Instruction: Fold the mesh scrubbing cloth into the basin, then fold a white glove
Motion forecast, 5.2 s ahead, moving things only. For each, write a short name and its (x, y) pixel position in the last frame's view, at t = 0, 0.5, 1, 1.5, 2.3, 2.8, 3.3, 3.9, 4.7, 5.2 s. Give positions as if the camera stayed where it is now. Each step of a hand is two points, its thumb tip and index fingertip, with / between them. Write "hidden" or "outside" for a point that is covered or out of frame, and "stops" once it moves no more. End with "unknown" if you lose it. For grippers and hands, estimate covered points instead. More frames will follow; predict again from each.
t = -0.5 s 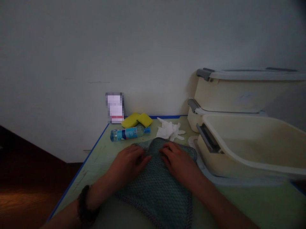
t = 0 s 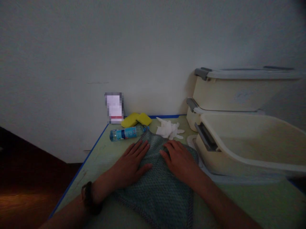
grey-green mesh scrubbing cloth: (157, 176) (155, 177) (154, 177) (153, 177) (147, 162) (150, 164) (142, 173) (151, 181) (152, 180) (148, 177)
left hand: (150, 167)/(151, 147) (149, 166)/(145, 147) (141, 154)/(138, 145) (138, 152)/(135, 147) (131, 134)/(127, 126) (154, 174)/(149, 138) unknown
right hand: (163, 151)/(163, 148) (164, 153)/(169, 142) (170, 153)/(168, 153) (168, 150)/(166, 149) (169, 142)/(169, 144) (161, 156)/(148, 157) (159, 158)/(156, 145) (171, 147)/(167, 139) (169, 143)/(167, 142) (165, 168)/(164, 148)

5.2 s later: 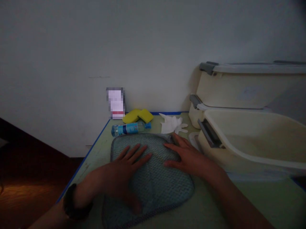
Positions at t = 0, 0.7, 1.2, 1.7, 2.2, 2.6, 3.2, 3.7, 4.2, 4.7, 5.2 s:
grey-green mesh scrubbing cloth: (149, 172) (147, 171) (147, 171) (148, 175) (152, 181) (151, 181) (156, 174) (154, 154) (155, 156) (147, 160) (149, 165)
right hand: (166, 164)/(165, 144) (164, 141)/(168, 129) (163, 152)/(170, 137) (169, 149)/(168, 143) (173, 144)/(169, 142) (164, 157)/(170, 145) (179, 144)/(172, 141) (173, 144)/(168, 142) (173, 148)/(170, 145) (171, 139)/(167, 136) (177, 168)/(173, 168)

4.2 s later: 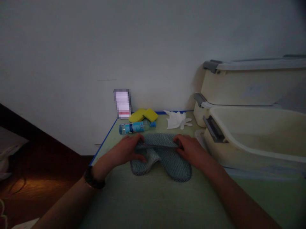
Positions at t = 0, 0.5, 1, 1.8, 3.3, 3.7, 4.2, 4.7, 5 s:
grey-green mesh scrubbing cloth: (160, 153) (152, 156) (154, 161) (157, 145) (160, 143) (161, 149) (165, 156) (160, 170) (162, 172)
left hand: (143, 159)/(143, 143) (135, 149)/(137, 143) (136, 167)/(136, 163) (139, 161)/(140, 160) (155, 159)/(157, 143) (152, 152)/(155, 143) (155, 159)/(157, 141) (143, 143)/(141, 143) (137, 149)/(130, 148)
right hand: (178, 146)/(174, 142) (175, 136)/(171, 134) (182, 165)/(177, 165) (186, 148)/(181, 150) (169, 146)/(167, 135) (173, 139)/(170, 134) (176, 141)/(174, 135) (173, 160)/(178, 163) (168, 148)/(168, 146)

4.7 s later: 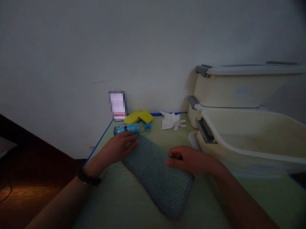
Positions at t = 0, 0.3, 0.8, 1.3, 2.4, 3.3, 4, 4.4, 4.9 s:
grey-green mesh scrubbing cloth: (155, 172) (157, 174) (158, 173) (160, 176) (159, 180) (161, 179) (160, 176) (161, 176) (159, 169)
left hand: (138, 145)/(137, 145) (132, 151)/(125, 150) (136, 148)/(142, 140) (137, 151)/(137, 141) (145, 152)/(145, 136) (142, 143)/(134, 141) (142, 138)/(141, 135) (140, 139)/(138, 132) (145, 144)/(143, 144)
right hand: (167, 161)/(173, 165) (163, 150)/(163, 147) (158, 151)/(159, 137) (162, 159)/(161, 144) (161, 146)/(159, 141) (160, 143)/(162, 137) (161, 138)/(163, 132) (165, 141)/(168, 130) (143, 216)/(150, 194)

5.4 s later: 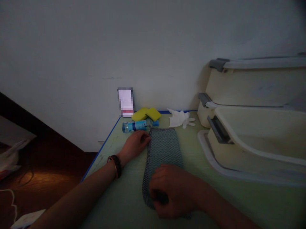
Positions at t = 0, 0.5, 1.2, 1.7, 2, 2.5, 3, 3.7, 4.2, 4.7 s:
grey-green mesh scrubbing cloth: (165, 164) (165, 164) (165, 164) (162, 167) (163, 167) (162, 166) (170, 159) (162, 154) (163, 151) (163, 146)
left hand: (150, 138)/(149, 140) (149, 139)/(150, 138) (151, 139)/(152, 136) (149, 135)/(148, 136) (151, 138)/(147, 134) (154, 142)/(148, 139) (155, 140)/(154, 128) (153, 142)/(153, 131) (150, 139)/(150, 129) (150, 139)/(149, 125)
right hand: (158, 207)/(156, 203) (158, 211)/(153, 207) (153, 212)/(148, 207) (162, 161)/(154, 162) (170, 144)/(173, 135) (169, 141)/(178, 128) (182, 131)/(188, 119) (172, 142)/(174, 122) (175, 141)/(170, 131) (176, 137)/(176, 133)

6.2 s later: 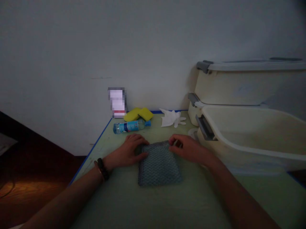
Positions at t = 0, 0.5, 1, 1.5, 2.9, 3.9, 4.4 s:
grey-green mesh scrubbing cloth: (158, 163) (160, 168) (157, 162) (155, 158) (156, 154) (151, 141) (151, 137)
left hand: (148, 153)/(150, 146) (150, 154)/(149, 152) (148, 145)/(148, 146) (145, 142)/(145, 143) (158, 165)/(155, 141) (149, 157)/(152, 138) (143, 142)/(147, 139)
right hand: (169, 147)/(169, 147) (169, 155)/(173, 157) (166, 142)/(167, 146) (162, 139)/(166, 144) (164, 144)/(164, 135) (159, 153)/(155, 141) (160, 144)/(159, 137)

